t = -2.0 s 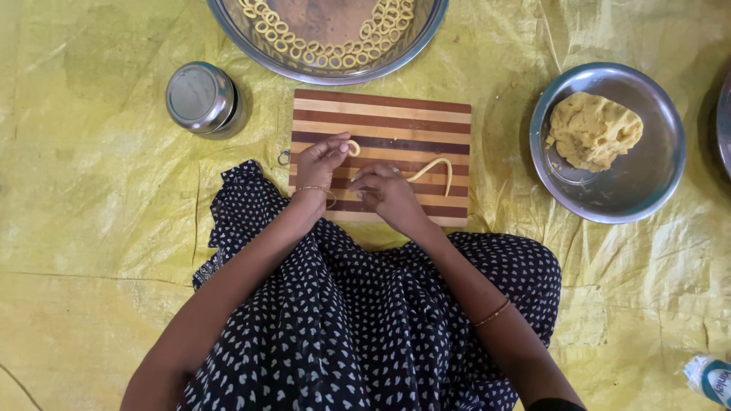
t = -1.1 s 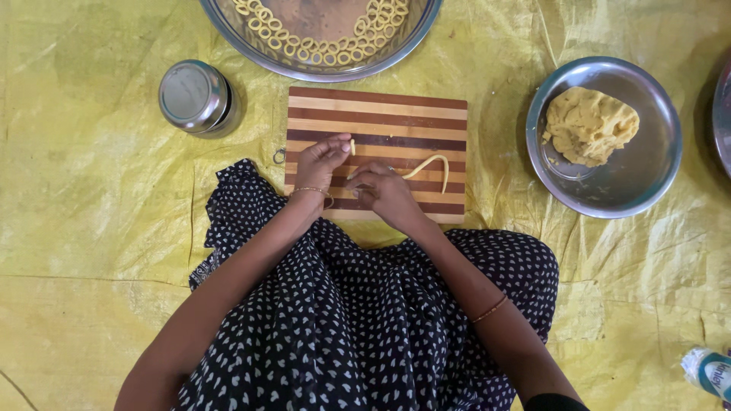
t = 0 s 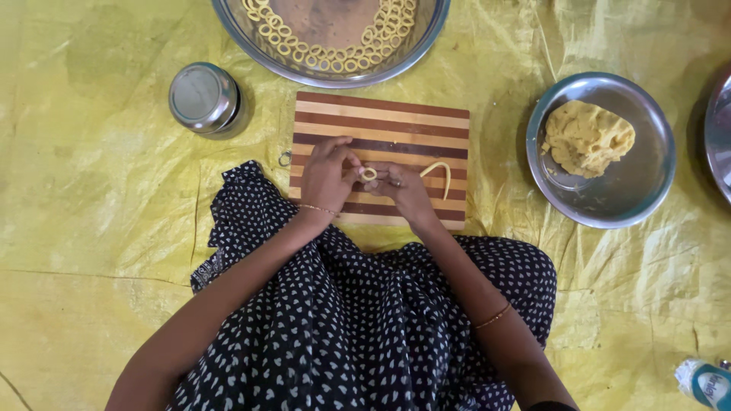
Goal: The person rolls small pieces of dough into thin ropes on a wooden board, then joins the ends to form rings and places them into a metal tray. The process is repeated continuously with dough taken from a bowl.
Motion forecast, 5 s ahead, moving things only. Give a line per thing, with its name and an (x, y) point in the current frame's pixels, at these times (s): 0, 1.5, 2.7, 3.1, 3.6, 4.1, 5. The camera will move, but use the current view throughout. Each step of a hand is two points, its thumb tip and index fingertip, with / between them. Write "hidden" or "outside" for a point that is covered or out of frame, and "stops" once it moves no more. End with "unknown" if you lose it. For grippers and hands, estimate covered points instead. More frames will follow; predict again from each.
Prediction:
thin yellow dough rope: (425, 171) (402, 178) (406, 190) (390, 180) (398, 184) (402, 172) (403, 206)
small yellow dough ring: (368, 174) (364, 40) hidden hidden hidden hidden hidden
left hand: (360, 171)/(353, 167) (354, 183)/(350, 172) (347, 192)/(358, 171) (323, 182)/(334, 158) (383, 167)/(366, 130) (396, 149)/(383, 106) (391, 196)/(371, 155)
right hand: (371, 183)/(366, 168) (367, 40)/(361, 32) (443, 189)/(453, 175) (448, 185)/(443, 177) (463, 147)/(462, 138) (460, 143)/(460, 137) (458, 142)/(456, 134)

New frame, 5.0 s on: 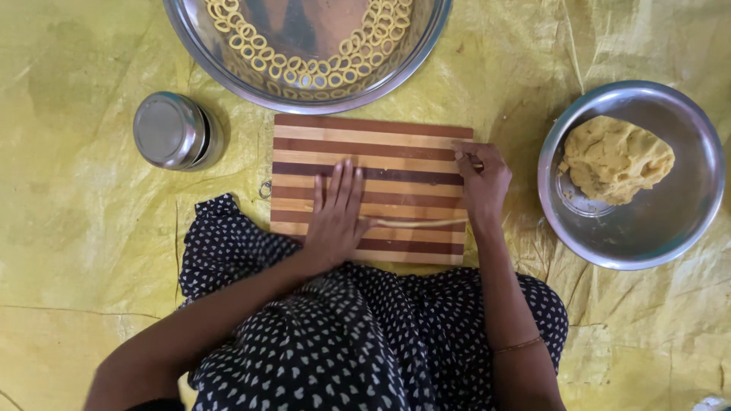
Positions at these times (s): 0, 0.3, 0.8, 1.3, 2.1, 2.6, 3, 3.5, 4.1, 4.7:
thin yellow dough rope: (394, 224) (388, 210) (390, 217) (392, 186) (391, 191) (386, 224) (386, 191) (386, 220) (387, 237) (388, 184)
left hand: (379, 217)/(357, 169) (387, 179)/(365, 132) (391, 203)/(366, 153) (416, 161)/(406, 105) (416, 162)/(398, 110) (399, 237)/(393, 186) (403, 159)/(383, 108) (386, 222)/(371, 166) (353, 200)/(363, 122) (376, 140)/(340, 101)
right hand: (460, 154)/(458, 144) (457, 157)/(456, 147) (460, 157)/(458, 148) (457, 160)/(454, 148) (456, 157)/(453, 149) (456, 155)/(456, 147) (456, 159)/(455, 150) (455, 157)/(455, 150) (445, 146)/(443, 136) (440, 135)/(436, 124)

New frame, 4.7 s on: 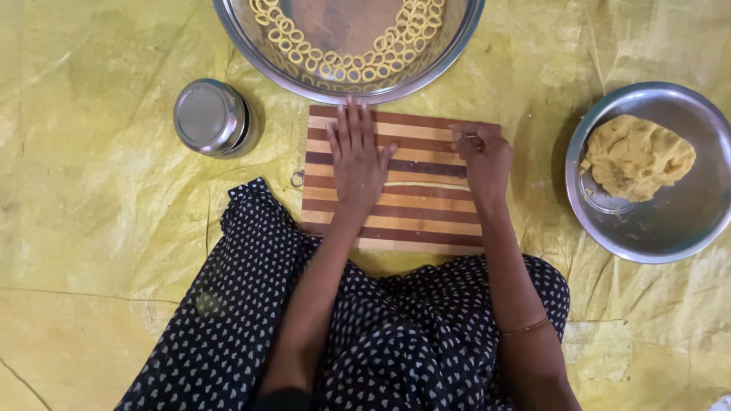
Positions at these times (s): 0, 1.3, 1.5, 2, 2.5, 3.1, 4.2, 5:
thin yellow dough rope: (407, 184) (422, 190) (428, 188) (423, 187) stops
left hand: (397, 140)/(363, 102) (378, 167)/(392, 170) (383, 177)/(393, 176) (385, 163)/(390, 159) (391, 170)/(393, 159) (394, 171)/(394, 159) (381, 162)/(388, 161) (386, 162)/(387, 156)
right hand: (460, 136)/(456, 126) (405, 168)/(404, 162) (414, 162)/(413, 156) (407, 170)/(405, 162) (402, 171)/(399, 164) (405, 170)/(402, 164) (400, 167)/(391, 152) (398, 162)/(396, 152)

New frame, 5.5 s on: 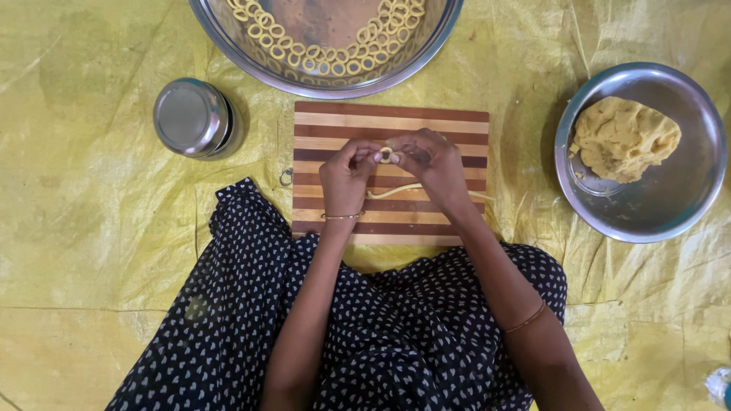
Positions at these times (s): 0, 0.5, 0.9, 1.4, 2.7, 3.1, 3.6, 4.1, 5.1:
small yellow dough ring: (386, 154) (390, 157) (393, 154) (396, 53) outside outside hidden hidden hidden
left hand: (380, 153)/(379, 144) (384, 156)/(383, 146) (382, 152)/(382, 144) (375, 130)/(356, 101) (381, 124)/(360, 93) (381, 127)/(360, 95) (378, 125)/(357, 95) (317, 118)/(310, 103) (393, 103)/(385, 79)
right hand: (394, 158)/(394, 142) (391, 164)/(392, 141) (395, 152)/(400, 143) (407, 41)/(407, 40) outside outside (379, 85)/(381, 82) (463, 161)/(465, 155) (474, 226)/(474, 217)

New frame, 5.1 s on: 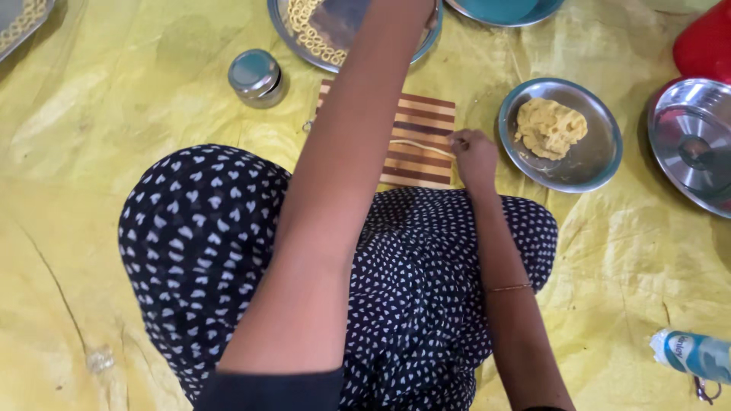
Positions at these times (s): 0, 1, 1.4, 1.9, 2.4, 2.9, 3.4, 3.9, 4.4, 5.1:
thin yellow dough rope: (423, 146) (439, 155) (442, 150) (426, 134) (422, 143) (424, 136) (427, 143) stops
left hand: (394, 42)/(389, 33) (334, 85)/(336, 85) (336, 79)/(338, 78) (338, 80)/(339, 82) (339, 84)/(341, 85) (345, 88)/(343, 90) (346, 90)/(344, 91) (337, 148)/(340, 106) (329, 143)/(341, 102) (331, 145)/(341, 102)
right hand: (453, 142)/(452, 138) (394, 143)/(394, 142) (394, 126)/(401, 110) (368, 89)/(386, 68) (371, 104)/(387, 82) (389, 86)/(407, 68) (387, 103)/(405, 85) (375, 94)/(393, 75) (373, 97)/(391, 79) (384, 77)/(401, 62)

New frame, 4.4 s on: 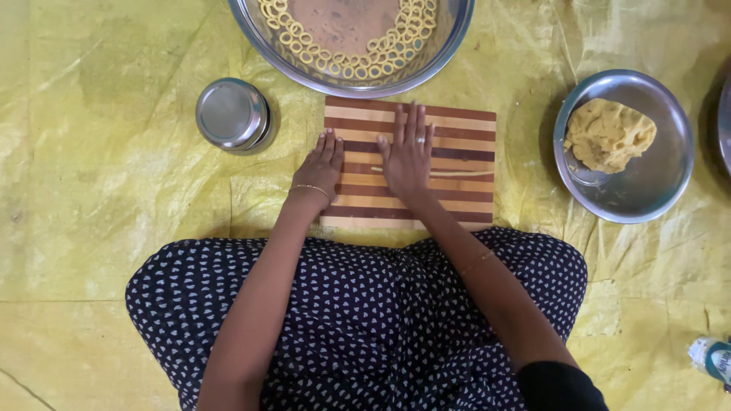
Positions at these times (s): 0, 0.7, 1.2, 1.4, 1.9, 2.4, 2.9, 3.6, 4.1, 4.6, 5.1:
thin yellow dough rope: (434, 174) (437, 177) (436, 175) (433, 174) (436, 185) (436, 174) (438, 182) (462, 183) (463, 181) (463, 183) (444, 188)
small yellow dough ring: hidden hidden hidden hidden hidden hidden hidden (399, 168) (403, 167) (404, 170) (376, 146)
left hand: (329, 186)/(340, 135) (332, 190)/(340, 136) (345, 179)/(349, 140) (354, 177)/(362, 152) (376, 173)/(387, 161) (388, 184)/(400, 183) (393, 171)/(391, 166) (395, 172)/(398, 163) (398, 175)/(403, 164) (395, 174)/(400, 169) (376, 152)/(377, 148)
right hand: (381, 136)/(402, 106) (396, 117)/(417, 91) (415, 173)/(413, 167) (413, 182)/(413, 169) (410, 191)/(415, 185) (422, 180)/(427, 174) (413, 189)/(412, 181) (410, 182)/(410, 171) (409, 175)/(411, 167) (410, 177)/(411, 167) (392, 193)/(384, 188)

